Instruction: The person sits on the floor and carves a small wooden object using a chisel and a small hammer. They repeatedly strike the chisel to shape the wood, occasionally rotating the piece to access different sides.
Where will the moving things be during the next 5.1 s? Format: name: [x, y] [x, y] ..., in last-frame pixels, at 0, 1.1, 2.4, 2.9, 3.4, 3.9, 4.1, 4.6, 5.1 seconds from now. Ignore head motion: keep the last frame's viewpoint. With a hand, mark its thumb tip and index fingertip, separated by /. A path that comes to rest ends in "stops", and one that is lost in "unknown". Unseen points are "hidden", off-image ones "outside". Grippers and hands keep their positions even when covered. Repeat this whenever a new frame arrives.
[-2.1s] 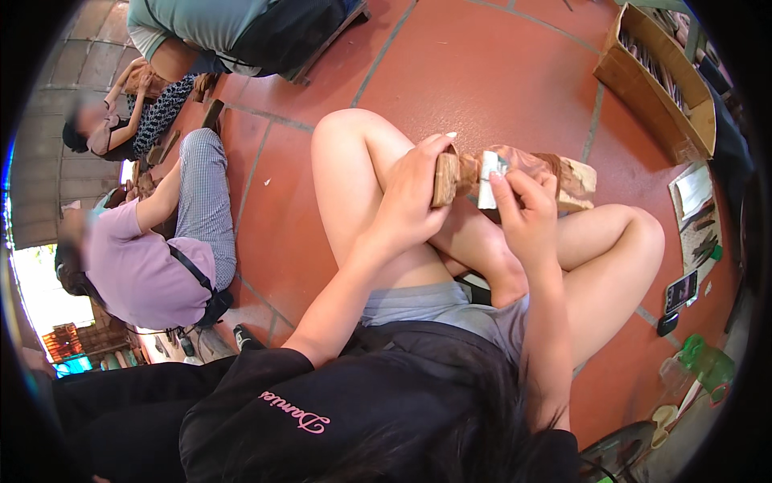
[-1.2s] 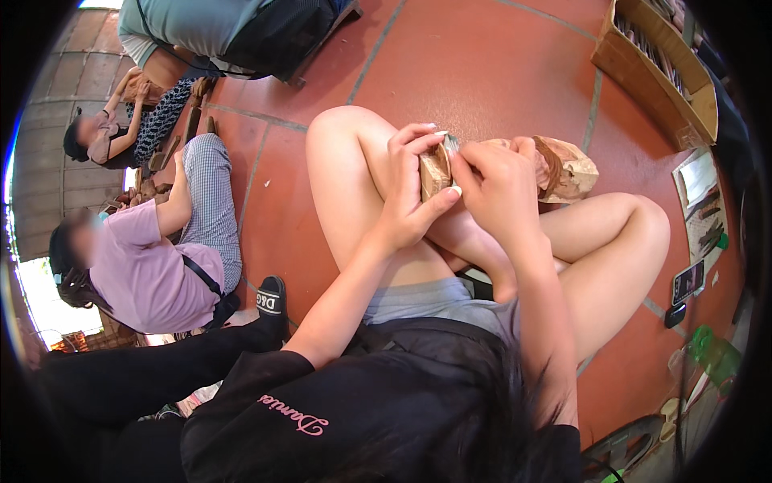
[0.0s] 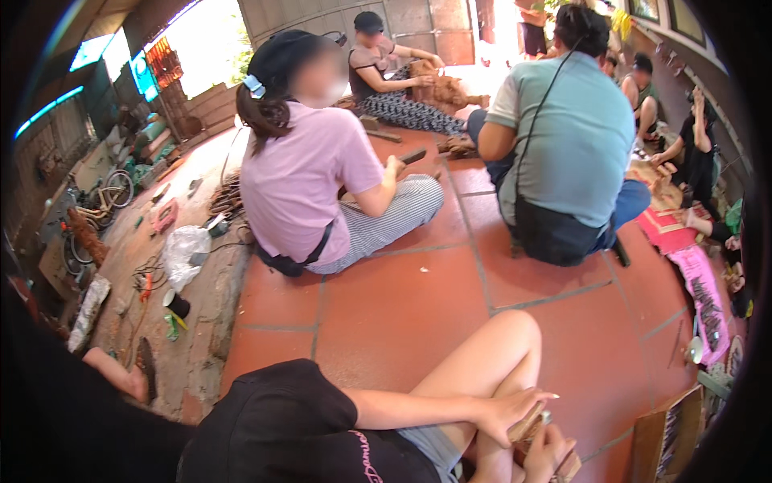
carved wooden figurine: [531, 437] [546, 447] [541, 449] [543, 449] [552, 458] [552, 456] [551, 457] [544, 452] [553, 453]
folded piece of sandpaper: [545, 419] [549, 428] [540, 429] [543, 432] [546, 425] [545, 421] [545, 421] [544, 425] [561, 435]
left hand: [511, 444]/[556, 394] [497, 440]/[552, 399] [497, 440]/[552, 398] [498, 446]/[544, 406] [507, 450]/[536, 420] [516, 433]/[530, 420] [517, 435]/[531, 422] [487, 443]/[546, 398] [511, 432]/[565, 408]
right hand: [537, 426]/[541, 424] [550, 428]/[544, 436] [545, 429]/[539, 437] [547, 431]/[541, 440] [542, 429]/[538, 438] [538, 427]/[538, 435] [539, 425]/[542, 433] [538, 429]/[548, 432] [562, 434]/[570, 431]

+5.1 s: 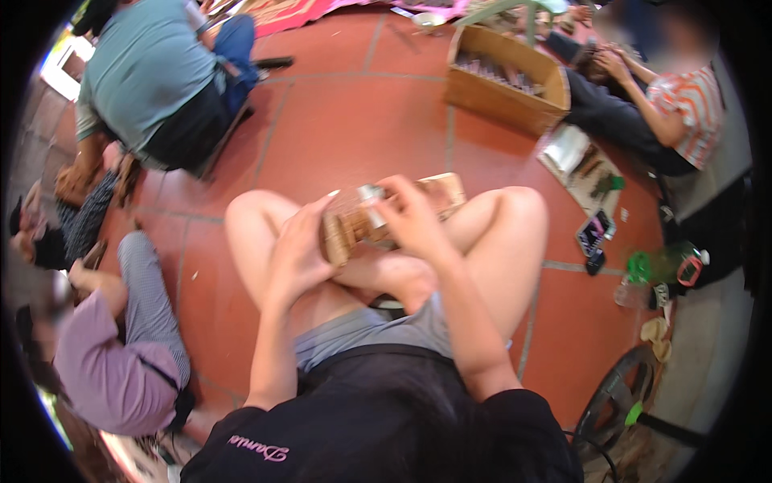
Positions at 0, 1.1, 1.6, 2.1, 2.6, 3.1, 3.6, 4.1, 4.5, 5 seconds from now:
folded piece of sandpaper: [372, 203] [370, 223] [370, 235] [363, 238] [359, 235] [362, 238] [377, 230] [374, 214] [373, 212] [382, 230]
left hand: [341, 259]/[330, 195] [361, 259]/[330, 204] [370, 260]/[327, 204] [372, 272]/[326, 205] [372, 273]/[326, 204] [373, 270]/[328, 204] [380, 257]/[338, 204] [374, 242]/[338, 196] [372, 241]/[338, 198] [369, 248]/[335, 203]
right hand: [369, 202]/[374, 191] [370, 220]/[375, 209] [370, 234]/[367, 218] [362, 233]/[356, 224] [358, 231]/[353, 222] [360, 230]/[352, 220] [382, 227]/[372, 217] [366, 221]/[363, 210] [371, 216]/[362, 205] [371, 224]/[364, 213]

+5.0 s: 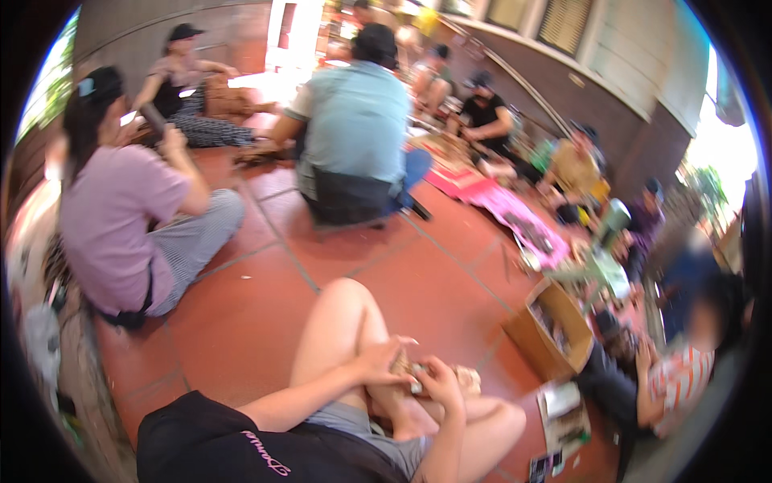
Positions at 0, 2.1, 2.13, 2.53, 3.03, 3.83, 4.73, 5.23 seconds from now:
carved wooden figurine: [434, 374] [433, 359] stops
folded piece of sandpaper: [417, 377] [425, 351] [423, 354] [419, 350] [417, 354] stops
left hand: [411, 380]/[410, 339] [424, 342]/[398, 326] [424, 342]/[398, 326] [418, 340]/[394, 325] [414, 339]/[394, 324] stops
right hand: [414, 368]/[415, 358] [424, 351]/[426, 344] [423, 352]/[425, 345] [423, 347]/[425, 339] [422, 355]/[426, 347] [422, 352]/[428, 344] [416, 359]/[419, 353] [417, 358]/[421, 350]

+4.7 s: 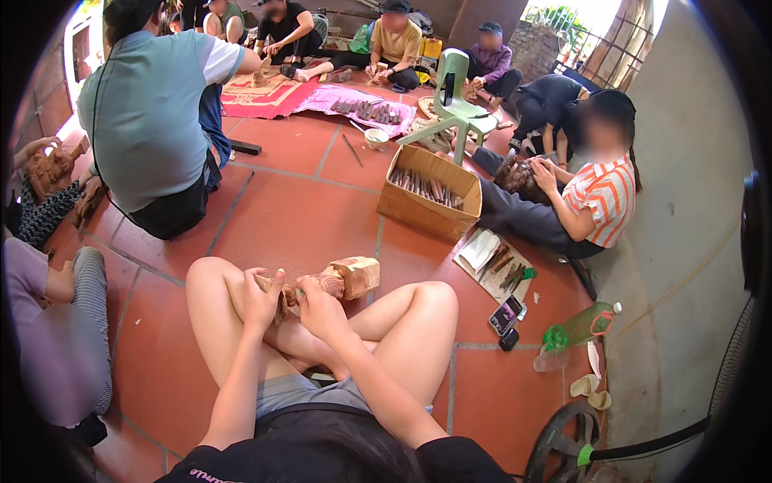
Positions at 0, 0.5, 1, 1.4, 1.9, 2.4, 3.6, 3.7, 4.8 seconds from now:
folded piece of sandpaper: [299, 293] [299, 292] [304, 278] [302, 281] [300, 288] [300, 295] [306, 298] stops
left hand: [282, 274]/[262, 270] [284, 276]/[262, 272] [281, 275]/[261, 273] [283, 276]/[262, 273] [284, 276]/[263, 272] [285, 277]/[264, 272] [295, 281]/[270, 275] stops
right hand: [301, 295]/[301, 287] [301, 293]/[301, 283] [304, 277]/[306, 266] [302, 284]/[304, 273] [303, 284]/[305, 273] [301, 292]/[301, 281] [305, 285]/[306, 275] [306, 291]/[307, 281] [310, 288]/[310, 279]

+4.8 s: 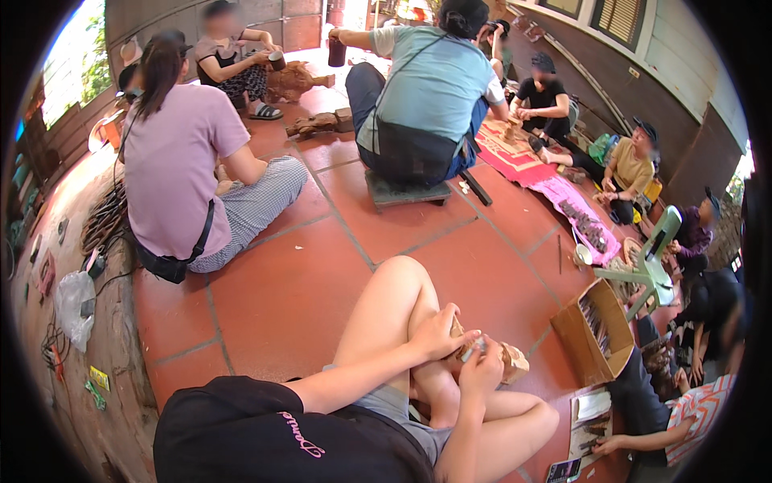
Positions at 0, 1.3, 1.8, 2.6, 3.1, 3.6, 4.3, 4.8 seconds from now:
folded piece of sandpaper: [474, 348] [490, 345] [495, 345] [486, 345] [474, 349] [499, 347] [468, 352] [467, 351]
right hand: [481, 347]/[486, 341] [494, 346]/[502, 338] [494, 347]/[503, 339] [483, 347]/[489, 341] [477, 348]/[483, 339] [498, 351]/[509, 344] [473, 349]/[478, 342] [469, 350]/[475, 342]

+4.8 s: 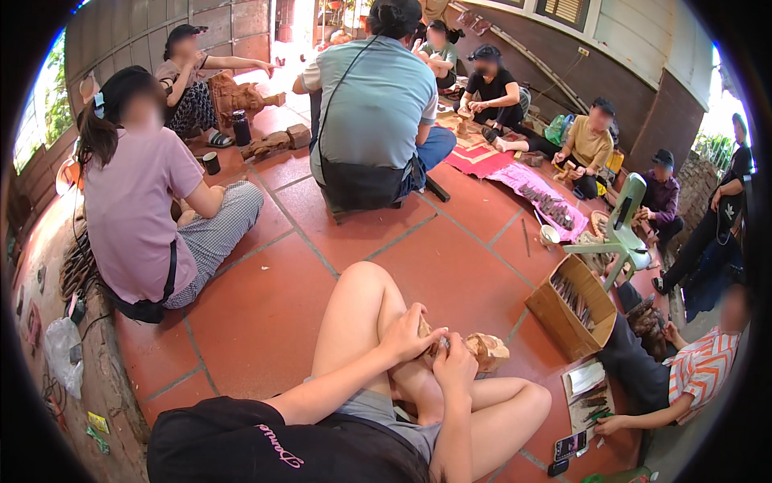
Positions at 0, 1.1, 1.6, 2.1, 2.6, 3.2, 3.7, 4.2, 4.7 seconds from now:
folded piece of sandpaper: [442, 345] [460, 337] [444, 347] [443, 346] [441, 349] [446, 344] [446, 344] [443, 346] [441, 348]
right hand: [443, 345]/[448, 336] [461, 336]/[470, 327] [444, 345]/[448, 338] [447, 341]/[452, 333] [442, 347]/[448, 338] [446, 342]/[452, 334] [449, 342]/[453, 335] [444, 344]/[449, 338] [444, 347]/[448, 340]

